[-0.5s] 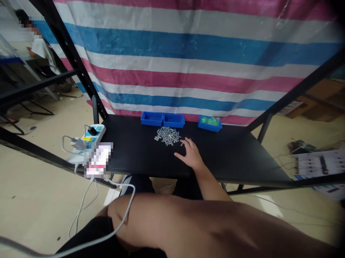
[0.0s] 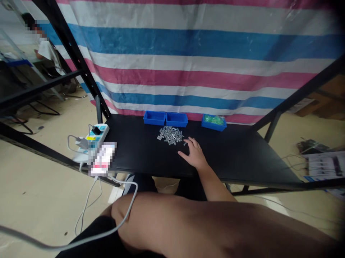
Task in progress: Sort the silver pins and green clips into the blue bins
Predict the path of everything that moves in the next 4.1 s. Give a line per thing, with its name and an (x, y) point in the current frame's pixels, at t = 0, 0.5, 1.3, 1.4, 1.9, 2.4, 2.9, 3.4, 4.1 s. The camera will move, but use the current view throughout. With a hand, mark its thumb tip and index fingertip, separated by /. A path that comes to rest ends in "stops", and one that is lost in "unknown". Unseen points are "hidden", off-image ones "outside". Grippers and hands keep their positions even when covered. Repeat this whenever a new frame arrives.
right hand: (180, 151)/(184, 140) (177, 151)/(183, 137) (169, 143)/(172, 128) (169, 143)/(171, 127) (169, 145)/(169, 133) (168, 147)/(169, 129) (167, 146)/(167, 130) (167, 145)/(168, 131) (177, 139)/(174, 136)

